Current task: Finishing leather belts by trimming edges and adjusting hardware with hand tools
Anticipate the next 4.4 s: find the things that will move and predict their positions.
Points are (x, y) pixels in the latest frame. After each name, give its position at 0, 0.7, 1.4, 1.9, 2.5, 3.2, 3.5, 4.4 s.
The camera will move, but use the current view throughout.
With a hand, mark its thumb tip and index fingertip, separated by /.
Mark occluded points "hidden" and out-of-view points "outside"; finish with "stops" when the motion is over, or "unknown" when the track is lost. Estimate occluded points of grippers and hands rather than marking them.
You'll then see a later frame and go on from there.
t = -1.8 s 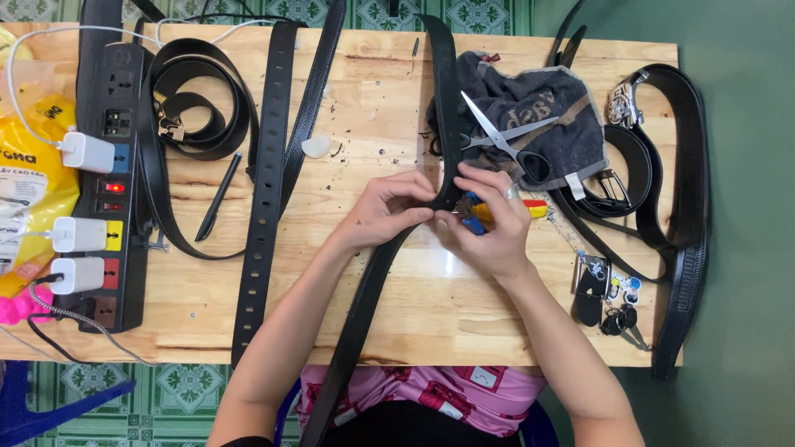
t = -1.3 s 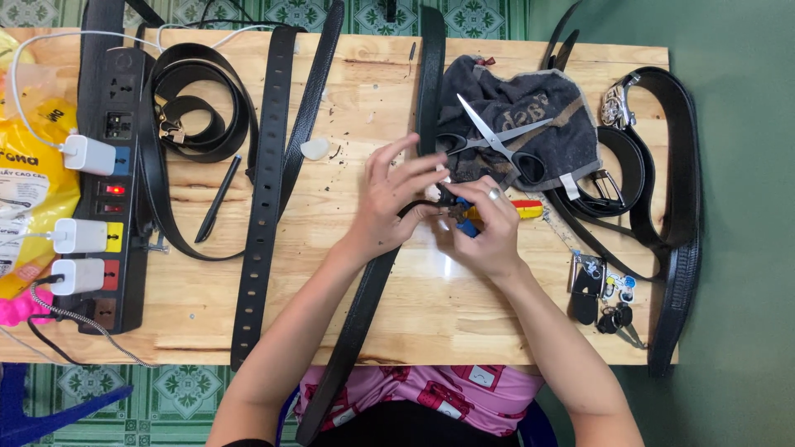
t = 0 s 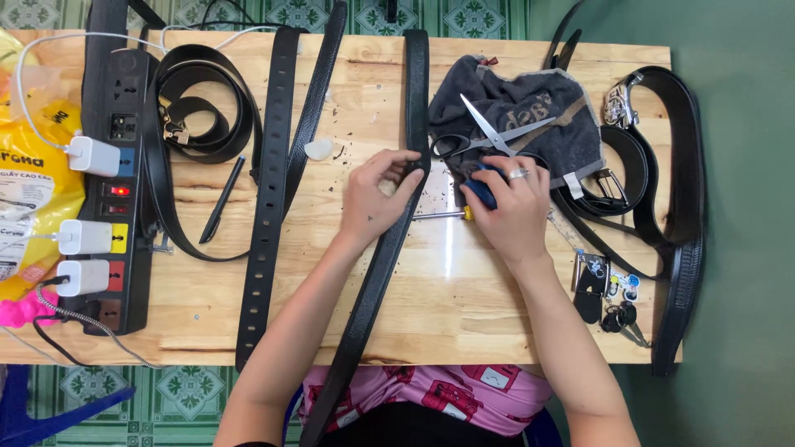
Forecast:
black leather belt strap: (393, 238) (372, 234) (371, 234) (373, 233) (371, 235) (368, 240) (368, 242) (363, 244)
blue-handled cutting pliers: (478, 186) (484, 175) (495, 178) stops
yellow and red screwdriver: (472, 214) (482, 198) (469, 197) (474, 197) (469, 197) (467, 200) (469, 201) (471, 205)
left hand: (418, 170)/(418, 155) (394, 162)/(395, 142) (415, 174)/(413, 157) (417, 173)/(415, 162) (417, 172)/(416, 159) (414, 171)/(413, 160) (415, 171)/(413, 158) (392, 165)/(393, 147)
right hand: (467, 180)/(478, 177) (463, 196)/(465, 194) (453, 193)/(448, 181) (463, 193)/(449, 175) (461, 196)/(448, 178) (457, 199)/(443, 178) (457, 202)/(441, 180) (440, 197)/(427, 164)

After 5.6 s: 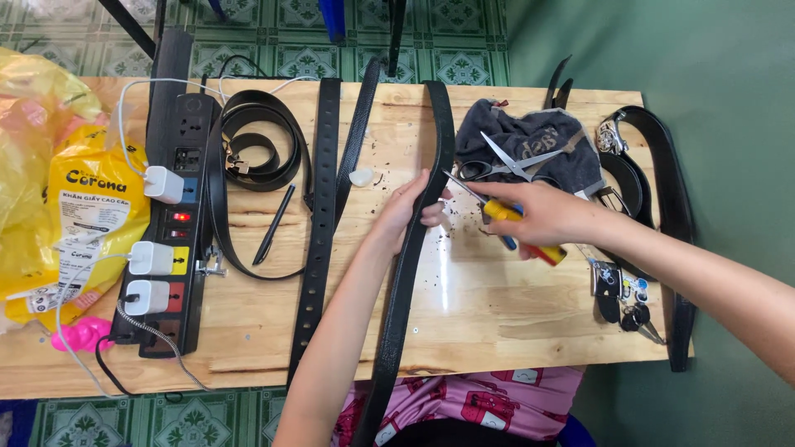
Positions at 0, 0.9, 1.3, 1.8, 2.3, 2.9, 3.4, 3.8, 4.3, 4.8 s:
yellow and red screwdriver: (499, 211) (500, 195) (494, 196) (482, 210) (481, 190) (479, 212) (471, 196) (472, 197) (465, 192) (456, 203)
left hand: (429, 167)/(444, 179) (433, 176)/(450, 173) (433, 179)/(445, 164) (427, 177)/(439, 161) (424, 176)/(437, 160) (424, 174)/(440, 161) (421, 176)/(433, 161) (430, 182)/(438, 164) stops
right hand: (496, 229)/(472, 190) (524, 206)/(499, 198) (491, 212)/(480, 188) (484, 220)/(470, 196) (496, 198)/(484, 196) (477, 212)/(459, 194) (483, 203)/(468, 199) (469, 208)/(453, 190) (477, 204)/(456, 194) (458, 217)/(441, 190)

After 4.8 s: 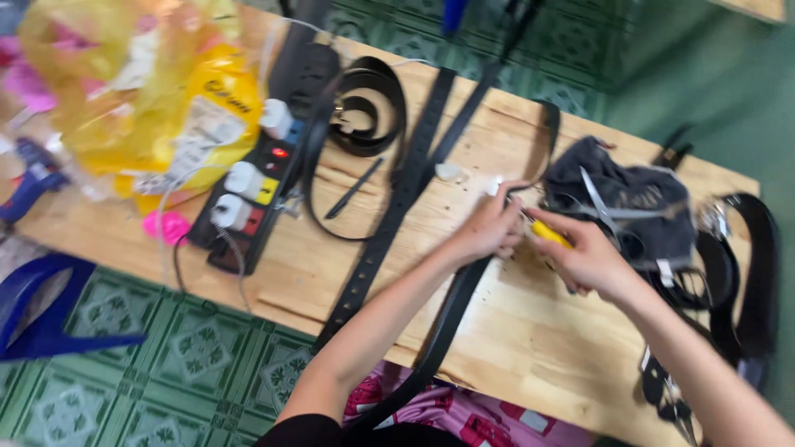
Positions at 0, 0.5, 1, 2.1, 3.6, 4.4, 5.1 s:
black leather belt strap: (472, 273) (473, 275) (492, 263) (508, 265) (496, 265) (512, 264) (505, 260)
yellow and red screwdriver: (542, 230) (539, 222) (554, 228) (568, 258) (561, 266) (573, 269) (590, 277)
left hand: (520, 200)/(532, 189) (532, 209)/(541, 202) (539, 209)/(530, 173) (535, 223)/(541, 234) (542, 218)/(539, 231) (546, 214)/(544, 228) (535, 213)/(533, 225)
right hand: (540, 244)/(530, 212) (534, 233)/(527, 207) (552, 237)/(551, 204) (546, 255)/(553, 251) (534, 256)/(545, 256) (537, 248)/(547, 242) (548, 249)/(550, 251)

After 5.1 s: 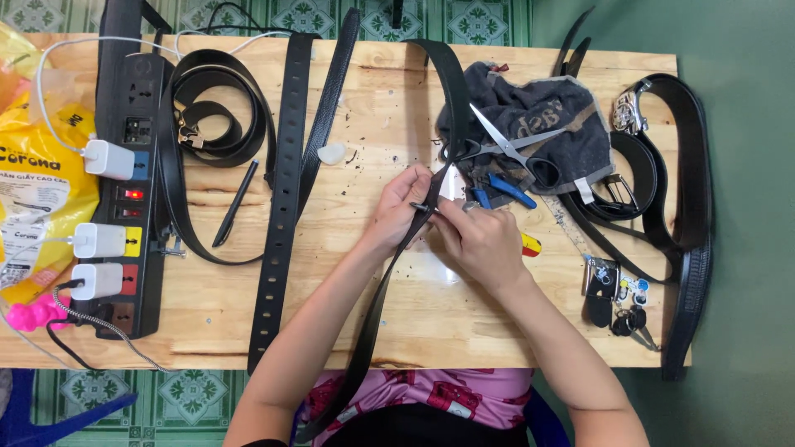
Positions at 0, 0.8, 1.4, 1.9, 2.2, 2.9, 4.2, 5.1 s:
black leather belt strap: (411, 232) (419, 234) (405, 237) (389, 233) (388, 232) (391, 233) (439, 232) (432, 232)
yellow and red screwdriver: (484, 231) (475, 226) (488, 230) (526, 235) stops
left hand: (425, 173)/(430, 185) (423, 170)/(430, 184) (415, 173)/(429, 186) (407, 162)/(428, 165) (402, 161)/(430, 163) (399, 163)/(439, 164) (467, 234)/(453, 209) (444, 213)/(451, 201)
right hand: (437, 214)/(441, 214) (431, 216)/(436, 209) (432, 220)/(438, 203) (428, 215)/(452, 186) (444, 221)/(446, 198) (430, 214)/(438, 196) (467, 197)/(474, 149) (431, 219)/(450, 168)

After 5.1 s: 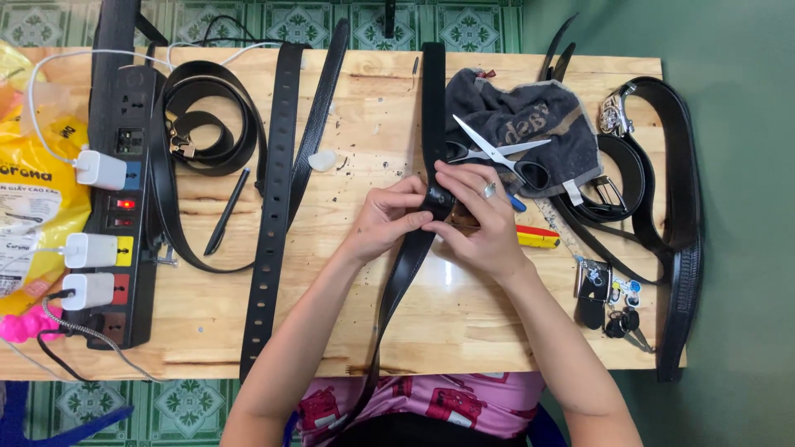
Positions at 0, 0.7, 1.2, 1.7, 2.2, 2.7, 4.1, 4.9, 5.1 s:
black leather belt strap: (420, 236) (426, 235) (425, 235) (394, 239) (390, 240) (385, 248) (389, 243) (379, 240) (377, 238)
black-handled scissors: (494, 154) (494, 154) (494, 154) (496, 154) (498, 156) (514, 139) (545, 146) (455, 180) (451, 181)
left hand: (433, 217)/(439, 205) (431, 218)/(434, 212) (439, 217)/(436, 209) (412, 177)/(410, 169) (408, 173)/(409, 166) (402, 172)/(401, 164) (413, 179)/(413, 173) (395, 177)/(400, 170) (390, 174)/(397, 164)
right hand: (418, 223)/(436, 172) (430, 212)/(434, 184) (431, 208)/(431, 181) (494, 188)/(497, 175) (506, 184)/(516, 176) (526, 157)/(531, 164) (495, 170)/(522, 157) (481, 195)/(489, 186) (478, 197)/(494, 186)

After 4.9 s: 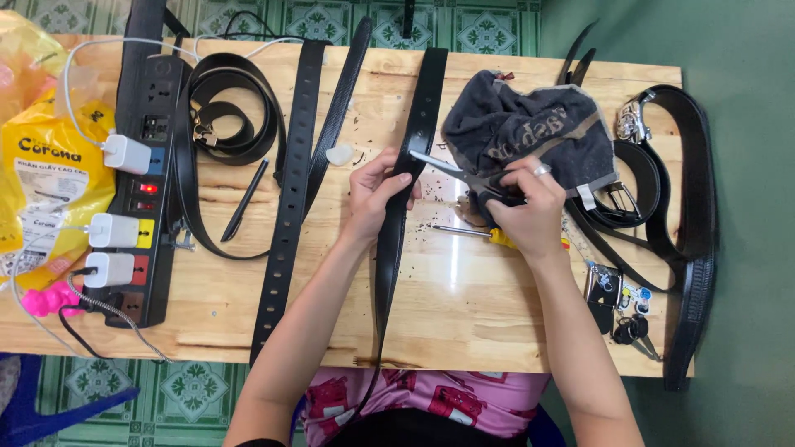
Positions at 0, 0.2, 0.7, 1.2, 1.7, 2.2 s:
left hand: (411, 173)/(417, 166) (407, 169)/(414, 159) (406, 170)/(412, 158) (407, 170)/(414, 155) (406, 171)/(411, 152) (407, 169)/(411, 149)

